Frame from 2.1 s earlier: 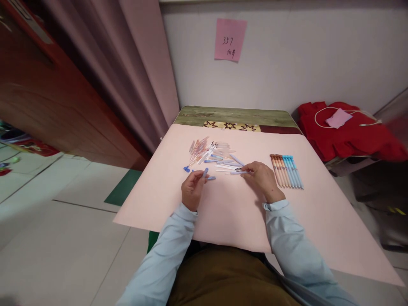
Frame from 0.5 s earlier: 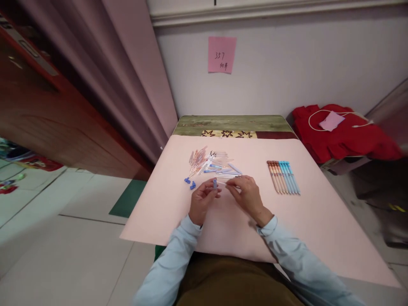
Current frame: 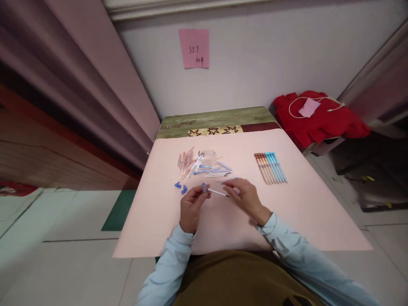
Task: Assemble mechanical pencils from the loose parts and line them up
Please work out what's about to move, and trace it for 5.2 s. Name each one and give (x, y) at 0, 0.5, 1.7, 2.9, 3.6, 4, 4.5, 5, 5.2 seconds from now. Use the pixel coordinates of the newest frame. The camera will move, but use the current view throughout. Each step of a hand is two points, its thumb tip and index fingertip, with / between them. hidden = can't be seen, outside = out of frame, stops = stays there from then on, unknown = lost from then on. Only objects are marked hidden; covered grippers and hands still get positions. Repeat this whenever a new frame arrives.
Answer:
short blue pencil upper barrel: (204, 188) (193, 172) (195, 172) (209, 187) (203, 193) (201, 193) stops
pale blue pencil lower barrel: (217, 175) (234, 178) (224, 184) (229, 184) (218, 203) (215, 206) (209, 205) (213, 209) (209, 206)
thin white pencil refill: (217, 192) (208, 176) (207, 177) (218, 182) hidden hidden hidden hidden hidden
left hand: (207, 192)/(207, 186) (197, 177)/(196, 172) (198, 177)/(197, 172) (210, 191)/(211, 186) (203, 195)/(204, 192) stops
right hand: (226, 186)/(223, 184) (240, 182)/(238, 180) (233, 188)/(232, 187) (240, 185)/(238, 183) (226, 206)/(228, 204) (225, 205)/(226, 205) (220, 205)/(223, 205) (219, 208)/(223, 206) (221, 206)/(224, 213)

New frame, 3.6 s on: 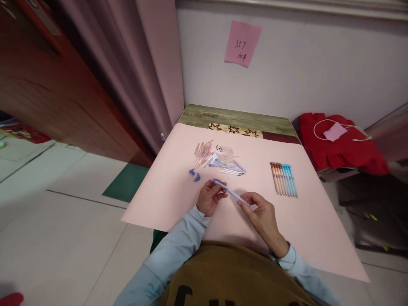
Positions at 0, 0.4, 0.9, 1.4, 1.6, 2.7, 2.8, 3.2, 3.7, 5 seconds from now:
short blue pencil upper barrel: (219, 184) (218, 184) (216, 183) (214, 184) (215, 184) (218, 189) (219, 189) (221, 190) (222, 191) (247, 165)
pale blue pencil lower barrel: (237, 196) (236, 198) (231, 195) (233, 200) (229, 196) (229, 201) (230, 204) (229, 206) (230, 205) (249, 178)
left hand: (221, 185)/(220, 183) (220, 185)/(219, 183) (220, 187)/(221, 185) (220, 187)/(219, 185) (221, 188)/(220, 185) (225, 194)/(227, 193) (226, 195)/(228, 195) (229, 197)/(229, 199) (229, 197)/(227, 198) (213, 184)/(214, 181)
right hand: (241, 202)/(242, 200) (240, 200)/(240, 201) (236, 199)/(236, 200) (232, 202)/(235, 201) (235, 200)/(235, 208) (233, 202)/(232, 211) (234, 201)/(229, 214) (229, 208)/(230, 214) (230, 210)/(231, 206) (250, 181)/(246, 180)

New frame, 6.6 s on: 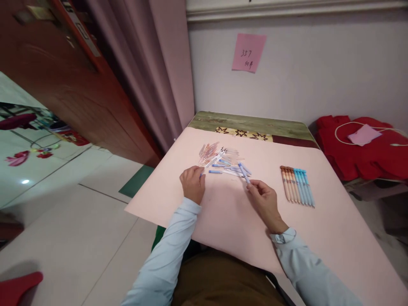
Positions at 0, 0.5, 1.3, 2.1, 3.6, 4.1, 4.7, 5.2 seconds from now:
short blue pencil upper barrel: (242, 170) (238, 172) (231, 180) (229, 181) (281, 167) (279, 170) stops
pale blue pencil lower barrel: (248, 182) (247, 183) (245, 187) (244, 189) (286, 181) (281, 181) (281, 179) (280, 183)
small blue pencil cap: hidden (200, 176) (216, 175) (218, 177) (279, 157) (278, 163) stops
left hand: (203, 174)/(205, 169) (199, 179)/(198, 178) (217, 178)/(213, 174) (220, 180)/(217, 174) (223, 181)/(219, 176) stops
right hand: (249, 185)/(247, 183) (247, 188)/(247, 184) (246, 189)/(243, 185) (244, 191)/(241, 187) (289, 186)/(289, 185) (285, 187)/(284, 188) (283, 182)/(282, 184) (289, 174)/(287, 175)

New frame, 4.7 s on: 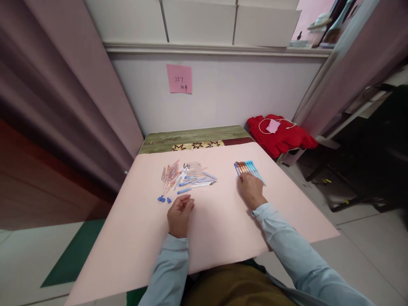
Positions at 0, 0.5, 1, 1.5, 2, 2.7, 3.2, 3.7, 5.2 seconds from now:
pale blue pencil lower barrel: (240, 176) (241, 179) (241, 179) (239, 176) (240, 178) (239, 175) (244, 185) stops
left hand: (194, 200)/(190, 197) (193, 200)/(190, 197) (249, 196)/(249, 186) (250, 188)/(249, 182) (248, 191)/(249, 180) (249, 189)/(248, 180) (239, 184)/(240, 177) (163, 200)/(164, 197) (170, 199)/(171, 197)
right hand: (242, 178)/(242, 179) (243, 170)/(243, 171) (240, 159)/(239, 159) (238, 162)/(236, 162) (239, 161)/(237, 162) (242, 158)/(240, 157) (247, 166)/(245, 166) (209, 177)/(208, 178) (215, 177)/(214, 177)

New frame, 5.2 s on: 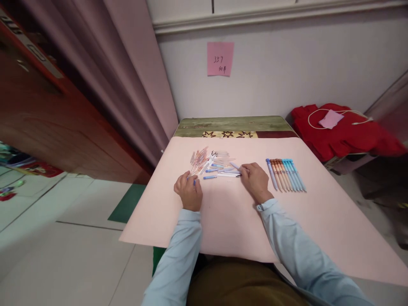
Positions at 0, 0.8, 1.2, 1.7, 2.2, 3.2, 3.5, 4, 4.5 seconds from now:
short blue pencil upper barrel: (210, 178) (213, 181) (184, 178) (206, 180) (213, 183) (216, 187) (208, 181) stops
left hand: (196, 180)/(197, 178) (210, 183)/(215, 183) (184, 182)/(183, 178) (205, 185)/(207, 179) (212, 188)/(213, 182) (214, 190)/(217, 186) (210, 186)/(209, 183) (208, 186)/(207, 184) (207, 184)/(207, 183)
right hand: (243, 168)/(242, 168) (238, 170)/(236, 171) (230, 183)/(229, 182) (231, 176)/(230, 177) (225, 178)/(225, 176) (220, 187)/(222, 183) (228, 177)/(226, 175) (226, 177)/(229, 176) (222, 175)/(222, 175)

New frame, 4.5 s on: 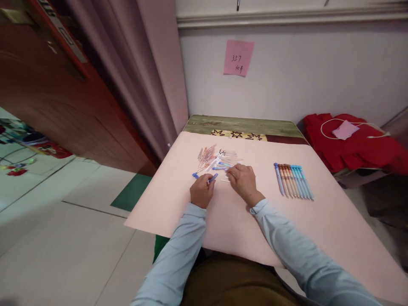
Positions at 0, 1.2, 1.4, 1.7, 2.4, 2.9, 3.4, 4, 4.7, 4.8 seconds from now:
right hand: (229, 173)/(228, 173) (228, 174)/(227, 172) (227, 176)/(225, 175) (226, 179)/(222, 178) (224, 182)/(221, 176) (242, 167)/(240, 166) (240, 170)/(238, 169) (238, 165)/(237, 167) (233, 165)/(234, 167) (234, 165)/(233, 168)

